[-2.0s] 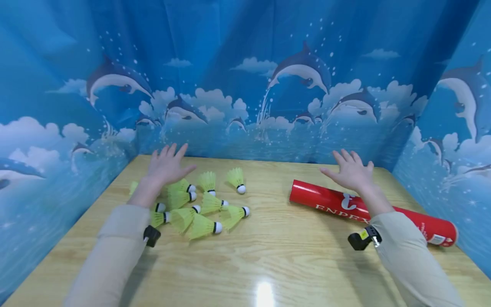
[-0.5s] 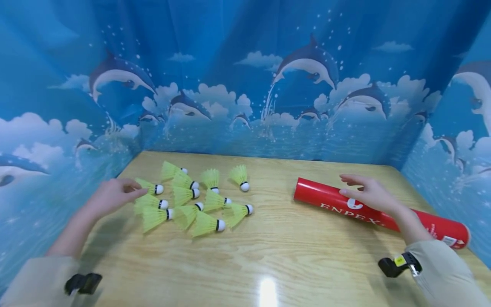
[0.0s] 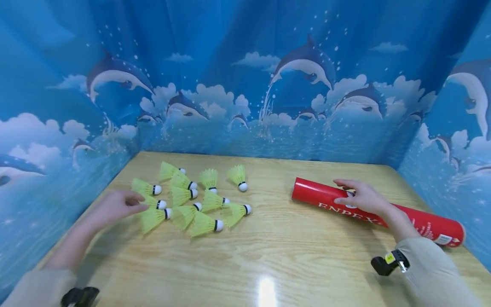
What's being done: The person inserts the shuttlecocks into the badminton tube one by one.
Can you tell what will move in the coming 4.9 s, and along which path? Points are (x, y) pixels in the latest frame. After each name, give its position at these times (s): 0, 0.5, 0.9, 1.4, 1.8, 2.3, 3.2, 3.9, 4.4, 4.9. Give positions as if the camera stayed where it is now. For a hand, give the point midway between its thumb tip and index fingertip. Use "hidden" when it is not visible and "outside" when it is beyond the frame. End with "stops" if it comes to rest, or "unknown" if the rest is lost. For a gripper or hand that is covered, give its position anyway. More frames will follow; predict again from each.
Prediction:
red shuttlecock tube: (373, 213) (373, 210) (373, 210) (374, 211) (375, 209) (371, 207) (367, 207) (357, 210) stops
yellow shuttlecock: (155, 217) (155, 217) (154, 216) (155, 204) (161, 192) (179, 186) (227, 186) (251, 183) (263, 185) (269, 185)
left hand: (145, 204) (147, 210) (147, 209) (146, 196) (150, 184) (167, 179) (214, 178) (243, 176) (255, 177) (264, 178)
right hand: (334, 191) (332, 195) (331, 196) (332, 198) (333, 195) (330, 194) (328, 196) (320, 203) (318, 204) (316, 203)

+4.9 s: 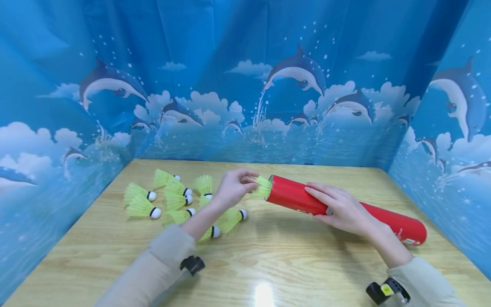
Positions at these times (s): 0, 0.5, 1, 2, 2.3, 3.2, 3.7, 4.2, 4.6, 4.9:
left hand: (259, 182) (263, 182) (263, 182) (267, 191) (268, 190) (248, 187) (214, 188) (187, 202) (189, 218) (194, 227)

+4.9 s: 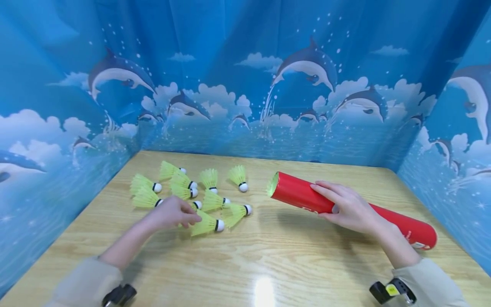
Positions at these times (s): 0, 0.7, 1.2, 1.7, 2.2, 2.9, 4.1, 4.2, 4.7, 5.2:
yellow shuttlecock: (206, 224) (206, 220) (212, 200) (234, 188) (249, 184) (264, 187) (268, 186) stops
left hand: (199, 220) (198, 220) (203, 200) (223, 189) (240, 185) (257, 186) (266, 193) stops

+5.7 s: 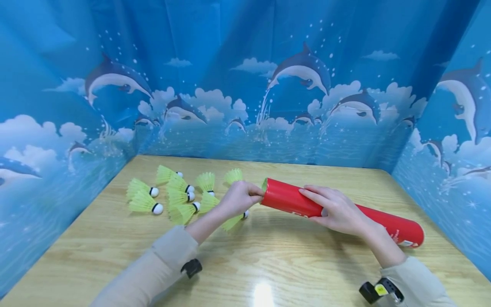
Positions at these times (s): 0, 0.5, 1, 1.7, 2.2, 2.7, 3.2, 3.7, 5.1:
yellow shuttlecock: (183, 213) (183, 213) (183, 213) (183, 213) (183, 213) (183, 213) (182, 213) (186, 206) (224, 185)
left hand: (265, 198) (263, 197) (236, 191) (193, 192) (177, 206) (182, 208) (181, 208) (180, 200) (219, 180)

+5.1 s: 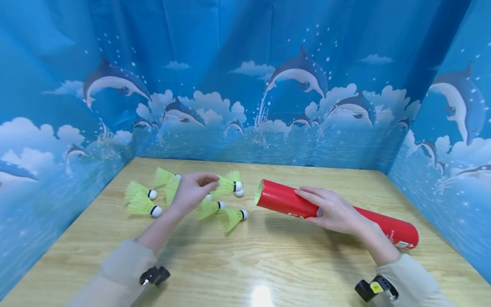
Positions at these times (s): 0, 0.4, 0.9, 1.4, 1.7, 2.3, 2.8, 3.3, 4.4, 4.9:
yellow shuttlecock: (225, 186) (241, 189) (251, 195) (254, 195) (254, 195) (256, 196) (259, 197) stops
left hand: (218, 182) (233, 185) (246, 188) (250, 189) (252, 189) (256, 192) (260, 195) (262, 197) (224, 191) (201, 197)

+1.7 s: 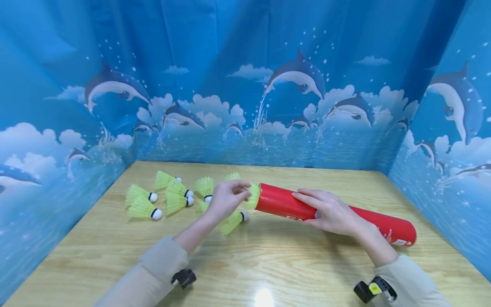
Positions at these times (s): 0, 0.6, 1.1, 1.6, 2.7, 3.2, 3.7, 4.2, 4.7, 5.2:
yellow shuttlecock: (253, 196) (255, 197) (258, 198) (259, 197) (260, 197) stops
yellow shuttlecock: (203, 207) (203, 207) (203, 207) (203, 207) (203, 207) (203, 207) (203, 207) (208, 211) (206, 205) (213, 195)
left hand: (251, 191) (255, 193) (259, 196) (261, 198) (223, 193) (201, 198) (203, 204) (204, 207) (202, 199) (211, 192)

